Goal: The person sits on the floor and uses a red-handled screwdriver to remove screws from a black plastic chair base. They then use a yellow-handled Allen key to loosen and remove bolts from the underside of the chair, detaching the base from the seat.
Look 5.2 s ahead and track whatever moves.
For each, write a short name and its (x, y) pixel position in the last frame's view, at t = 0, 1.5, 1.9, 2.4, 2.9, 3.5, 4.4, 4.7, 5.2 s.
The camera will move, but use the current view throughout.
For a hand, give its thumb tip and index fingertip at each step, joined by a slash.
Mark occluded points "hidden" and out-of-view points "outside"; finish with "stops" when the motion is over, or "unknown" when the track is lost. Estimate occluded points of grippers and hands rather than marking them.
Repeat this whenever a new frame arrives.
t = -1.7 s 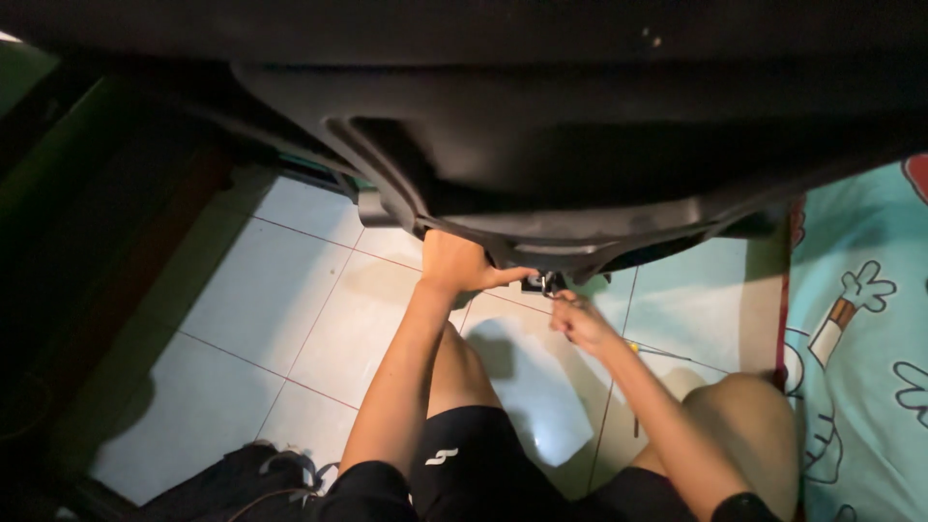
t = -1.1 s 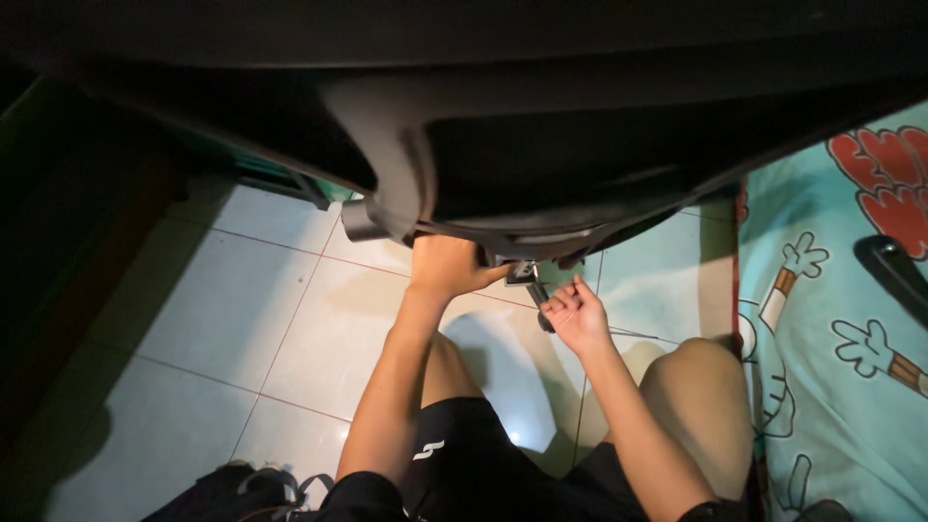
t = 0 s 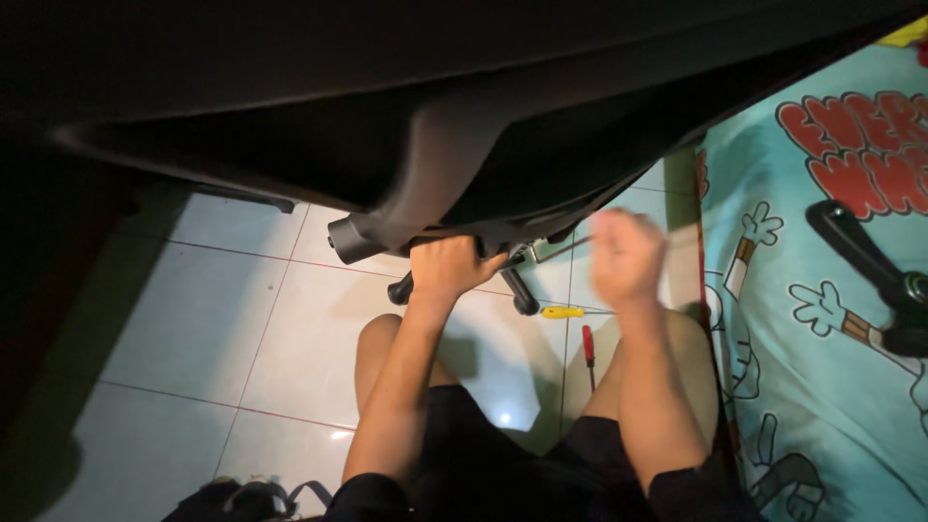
long metal Allen key: (566, 249) (498, 289) (526, 285) (595, 256) (501, 288) (517, 285) (572, 262) (564, 259) (585, 252)
left hand: (505, 257)/(472, 249) (508, 301)/(491, 293) (545, 277)/(535, 273) (552, 272)/(559, 265) (379, 328)/(396, 328) (539, 275)/(531, 271) (518, 258)/(528, 263) (520, 254)/(526, 269) (519, 254)/(527, 261)
right hand: (601, 222)/(599, 233) (461, 314)/(463, 291) (524, 287)/(508, 284) (642, 248)/(630, 237) (463, 318)/(450, 289) (516, 297)/(517, 285) (533, 272)/(535, 265) (538, 280)/(546, 264) (533, 277)/(538, 271)

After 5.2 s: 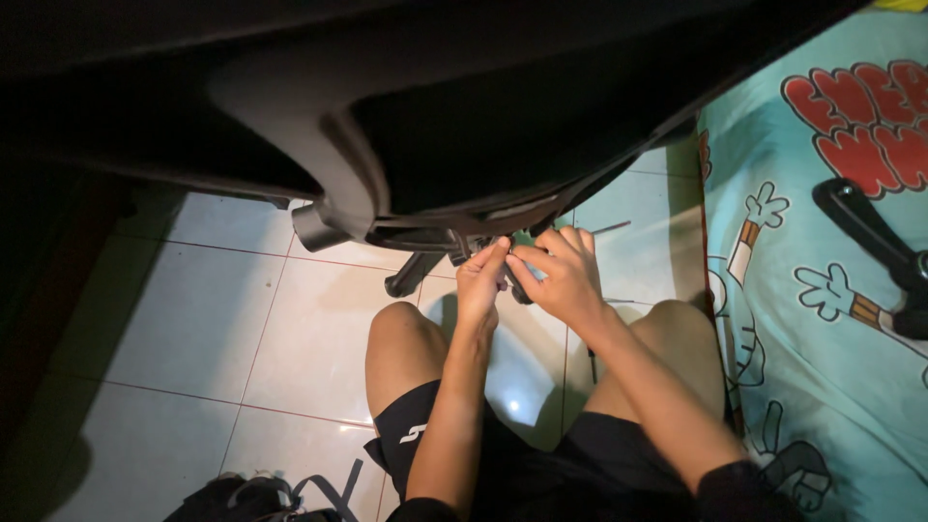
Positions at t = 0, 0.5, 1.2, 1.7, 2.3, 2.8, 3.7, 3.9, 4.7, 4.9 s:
long metal Allen key: (568, 238) (587, 234) (571, 242) (534, 258) (553, 276) (511, 282) (483, 271) stops
black office chair: (471, 128) (471, 128) (471, 128) (471, 128) (471, 128) (471, 128) (471, 128) (471, 128) (473, 137) (488, 135)
left hand: (504, 241)/(513, 249) (509, 242)/(518, 250) (516, 246)/(524, 246) (512, 246)/(521, 247) (509, 247)/(517, 246) (498, 301)/(497, 297) (479, 273)/(474, 264) (482, 271)/(469, 261) (451, 239)/(430, 227) (460, 239)/(441, 226)
right hand: (512, 263)/(516, 257) (521, 261)/(536, 267) (595, 263)/(604, 248) (528, 258)/(529, 253) (545, 269)/(540, 266) (532, 260)/(519, 260) (527, 257)/(515, 259) (527, 256)/(516, 256) (533, 242)/(513, 247) (550, 238)/(512, 249)

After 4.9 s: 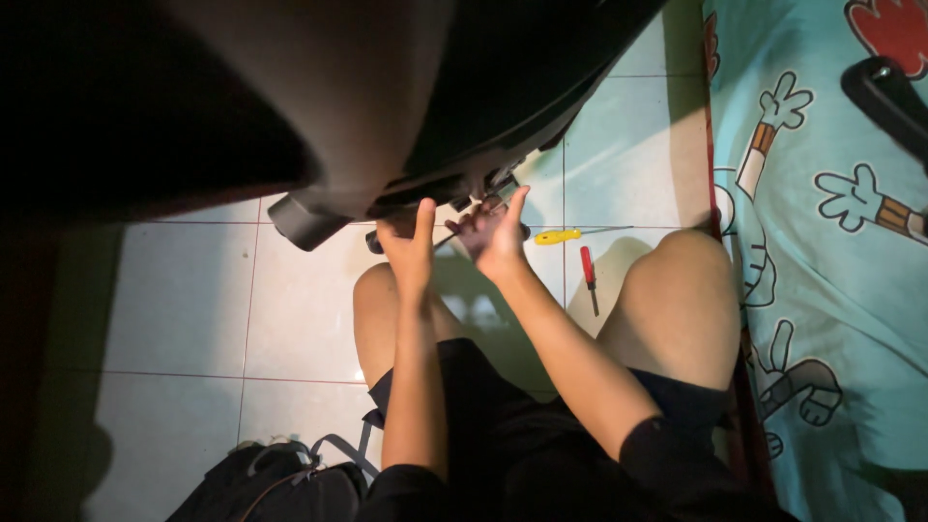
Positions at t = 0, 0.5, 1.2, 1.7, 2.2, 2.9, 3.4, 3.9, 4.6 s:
long metal Allen key: (457, 233) (468, 225) (457, 225) (463, 228) (469, 231) (469, 242) (465, 236) (472, 236) (514, 220)
black office chair: (435, 80) (407, 70) (400, 49) (411, 65) (412, 75) (401, 79) (390, 66) (404, 73) (382, 58)
left hand: (427, 202)/(406, 189) (428, 202)/(393, 193) (411, 197)/(377, 195) (404, 205)/(388, 196) (404, 201)/(388, 195) (405, 208)/(384, 196) (393, 208)/(375, 197) (397, 210)/(379, 196) (389, 204)/(368, 190)
right hand: (529, 187)/(488, 204) (491, 191)/(483, 221) (450, 217)/(450, 219) (420, 241)/(413, 229) (444, 211)/(423, 198) (445, 214)/(423, 204) (454, 247)/(445, 246) (460, 233)/(460, 234) (548, 206)/(544, 211)

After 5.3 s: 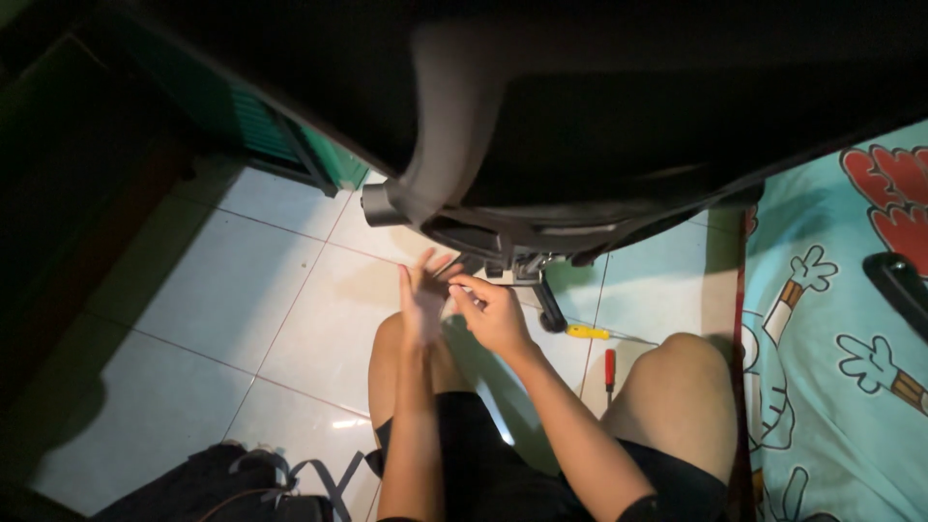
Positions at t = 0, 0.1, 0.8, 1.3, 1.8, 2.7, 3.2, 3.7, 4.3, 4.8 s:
long metal Allen key: (496, 286) (496, 285) (557, 284) (548, 274) (601, 276) (568, 274) (573, 273) (602, 268) (580, 277) (605, 275)
left hand: (413, 267)/(436, 250) (413, 274)/(425, 260) (539, 280)/(542, 271) (536, 271)/(542, 273) (544, 270)/(545, 276) (543, 272)/(541, 281) (547, 273)/(550, 278) (547, 273)/(552, 280) (556, 277)/(557, 285) (553, 279)/(557, 280)
right hand: (455, 293)/(452, 279) (460, 294)/(463, 281) (559, 284)/(561, 293) (549, 275)/(546, 275) (553, 282)/(555, 281) (563, 276)/(563, 274) (563, 280)/(565, 272) (564, 283)/(568, 277) (569, 284)/(574, 274) (568, 274)/(572, 282)

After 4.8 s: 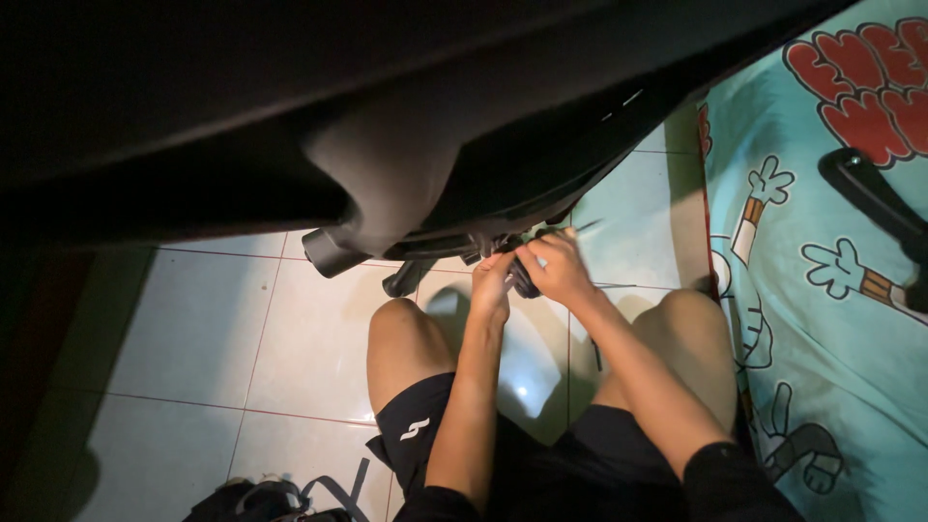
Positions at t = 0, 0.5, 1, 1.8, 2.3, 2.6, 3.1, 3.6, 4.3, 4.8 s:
long metal Allen key: (558, 238) (520, 241) (564, 234) (568, 239) (575, 232) (576, 227) (570, 233) (503, 263) (502, 258) (512, 257)
black office chair: (471, 130) (460, 120) (470, 121) (473, 133) (482, 123) (475, 115) (485, 111) (478, 201) (453, 231) (448, 238)
left hand: (510, 251)/(514, 251) (495, 245)/(490, 249) (513, 246)/(502, 239) (507, 249)/(496, 231) (510, 246)/(502, 231) (496, 246)/(493, 232) (508, 247)/(505, 225) (483, 244)/(489, 240) (497, 247)/(499, 232) (501, 247)/(502, 236)
right hand: (518, 248)/(525, 256) (520, 245)/(521, 261) (524, 253)/(527, 250) (526, 255)/(529, 254) (525, 253)/(540, 260) (525, 257)/(543, 259) (518, 262)/(532, 262) (499, 272)/(494, 269) (499, 260)/(497, 271) (508, 258)/(510, 260)

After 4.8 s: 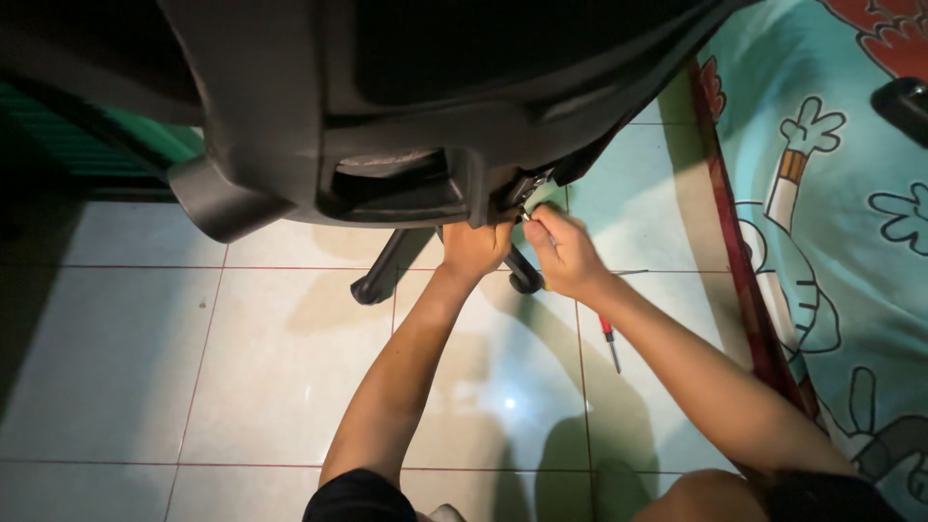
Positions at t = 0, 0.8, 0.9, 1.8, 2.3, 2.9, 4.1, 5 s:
long metal Allen key: (532, 220) (559, 210) (559, 211) (570, 208) (599, 198) (607, 189) (536, 199) (532, 197)
black office chair: (450, 70) (439, 91) (440, 94) (434, 99) (433, 102) (448, 121) (437, 84) (438, 100)
left hand: (511, 212)/(512, 197) (518, 222)/(508, 188) (519, 219)/(513, 191) (522, 214)/(503, 181) (520, 210)/(505, 179) (525, 207)/(503, 163) (504, 204)/(507, 184) (516, 215)/(508, 179)
right hand: (526, 221)/(528, 227) (542, 231)/(554, 211) (549, 219)/(551, 213) (569, 213)/(572, 205) (550, 239)/(562, 211) (534, 218)/(556, 224) (540, 209)/(516, 213) (528, 207)/(514, 208)

